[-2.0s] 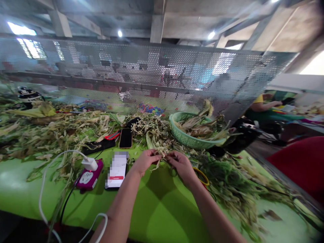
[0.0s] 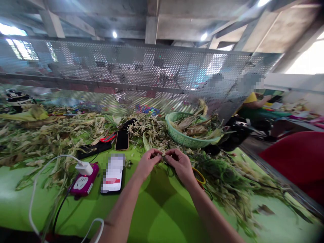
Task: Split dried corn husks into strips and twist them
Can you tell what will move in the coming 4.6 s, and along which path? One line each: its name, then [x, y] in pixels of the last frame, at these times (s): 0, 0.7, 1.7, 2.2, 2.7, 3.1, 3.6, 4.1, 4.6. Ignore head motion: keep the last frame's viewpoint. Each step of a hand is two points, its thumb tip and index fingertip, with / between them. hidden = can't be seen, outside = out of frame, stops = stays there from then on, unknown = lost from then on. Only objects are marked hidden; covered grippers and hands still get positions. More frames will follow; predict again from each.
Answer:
scissors with red and yellow handles: [196, 175] [196, 175] [178, 170] [187, 169] [177, 171] [178, 172] [179, 170] [183, 169] [195, 170]
small twisted corn husk piece: [163, 156] [164, 157] [155, 153] [154, 154] [156, 155] [157, 156] [157, 155] [157, 154] [160, 153]
left hand: [162, 156]/[162, 154] [163, 156]/[164, 154] [157, 152]/[158, 152] [157, 151]/[157, 152] [161, 153]/[160, 156] [161, 155]/[161, 157] [161, 154]/[161, 155] [158, 152]/[158, 151] [159, 154]/[157, 150]
right hand: [166, 156]/[166, 154] [165, 155]/[166, 156] [195, 181]/[183, 167] [185, 172]/[182, 158] [174, 177]/[171, 162] [175, 176]/[171, 164] [174, 175]/[170, 167] [177, 169]/[175, 158] [170, 158]/[168, 155]

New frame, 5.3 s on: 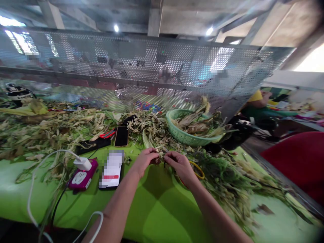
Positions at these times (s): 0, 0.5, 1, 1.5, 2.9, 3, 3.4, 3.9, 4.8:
scissors with red and yellow handles: [194, 169] [194, 169] [194, 169] [179, 165] [184, 170] [184, 171] [187, 169] [163, 159] [161, 160]
small twisted corn husk piece: [161, 156] [163, 156] [164, 157] [146, 147] [145, 145] [146, 145] [145, 148] stops
left hand: [162, 153]/[160, 153] [163, 161]/[164, 161] [165, 157]/[164, 157] [149, 143]/[148, 145] [148, 142]/[146, 142] [148, 142]/[146, 143] stops
right hand: [165, 156]/[164, 160] [166, 155]/[168, 161] [171, 151]/[170, 159] [186, 171]/[178, 159] unknown

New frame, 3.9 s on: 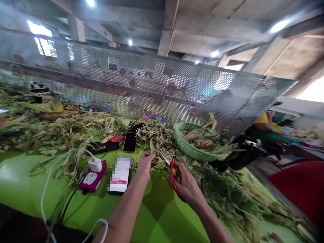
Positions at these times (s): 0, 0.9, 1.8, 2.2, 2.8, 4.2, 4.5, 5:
scissors with red and yellow handles: [172, 170] [170, 170] [170, 170] [170, 170] [170, 170] [177, 174] [176, 176] [176, 178]
left hand: [158, 152]/[155, 153] [157, 153]/[154, 153] [156, 153]/[154, 154] [157, 154]/[155, 154] [156, 153]/[154, 154] [155, 151]/[151, 150] stops
right hand: [172, 177]/[171, 164] [170, 178]/[170, 165] [169, 176]/[170, 164] [172, 176]/[170, 164] [170, 176]/[170, 164] [173, 177]/[172, 166] [172, 179]/[171, 170] [171, 179]/[169, 175]

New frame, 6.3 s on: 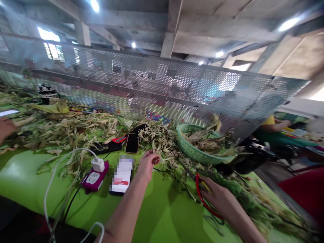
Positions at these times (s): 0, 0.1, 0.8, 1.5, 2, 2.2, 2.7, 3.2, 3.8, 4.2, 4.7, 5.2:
scissors with red and yellow handles: [198, 184] [201, 188] [217, 195] stops
small twisted corn husk piece: [156, 156] [158, 156] [171, 161] [173, 165] [174, 165] [173, 166] [173, 164] stops
left hand: [158, 153]/[156, 151] [160, 154]/[158, 151] [172, 162]/[168, 159] [174, 165]/[172, 166] [175, 165]/[171, 165] [174, 165]/[170, 165] [176, 167]/[173, 165] [177, 167]/[173, 166] [177, 167]/[174, 167] [174, 165]/[171, 163] [175, 167]/[172, 166] [173, 164]/[169, 163]
right hand: [201, 189]/[197, 179] [206, 191]/[202, 182] [174, 163]/[173, 166] [176, 165]/[175, 167] [177, 164]/[176, 165] [178, 164]/[176, 166] [177, 165]/[177, 164] [178, 164]/[177, 164] [178, 164]/[177, 165] [177, 165]/[175, 164] [178, 164]/[176, 165] [174, 166]/[175, 168]

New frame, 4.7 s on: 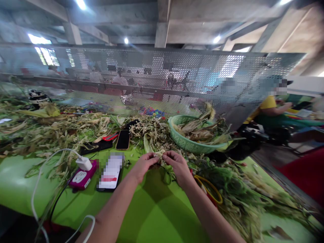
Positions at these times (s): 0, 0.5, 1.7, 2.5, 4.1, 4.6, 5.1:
small twisted corn husk piece: [160, 156] [160, 155] [164, 154] [171, 151] [175, 149] [171, 149] [163, 151]
right hand: [163, 155]/[163, 156] [160, 158]/[162, 159] [166, 152]/[169, 156] [170, 151]/[172, 153] [174, 148]/[176, 151] [171, 150]/[173, 152] [165, 153]/[164, 152]

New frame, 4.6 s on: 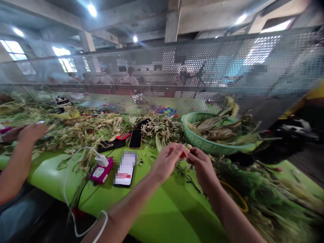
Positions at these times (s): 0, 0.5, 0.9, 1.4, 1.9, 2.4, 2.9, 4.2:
small twisted corn husk piece: [186, 151] [177, 152] [176, 152] [175, 152] [176, 153] [177, 153] [177, 151] [178, 151]
left hand: [178, 150]/[182, 157] [178, 156]/[177, 153] [177, 156]/[175, 155] [175, 152]/[174, 154] [176, 152]/[175, 154] [178, 160]/[178, 157] stops
right hand: [186, 151]/[188, 153] [178, 154]/[178, 153] [179, 154]/[179, 154] [176, 156]/[178, 158] [179, 153]/[180, 155] [178, 154]/[179, 156] [178, 155]/[177, 153] [181, 152]/[180, 154]

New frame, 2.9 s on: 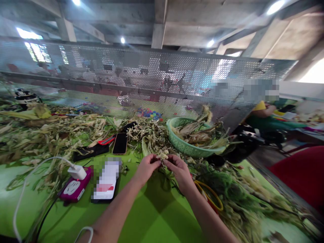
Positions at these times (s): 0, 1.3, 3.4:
left hand: [163, 162]/[162, 159] [163, 163]/[163, 161] [156, 158]/[156, 158]
right hand: [164, 160]/[163, 158] [167, 157]/[165, 158] [145, 167]/[144, 164]

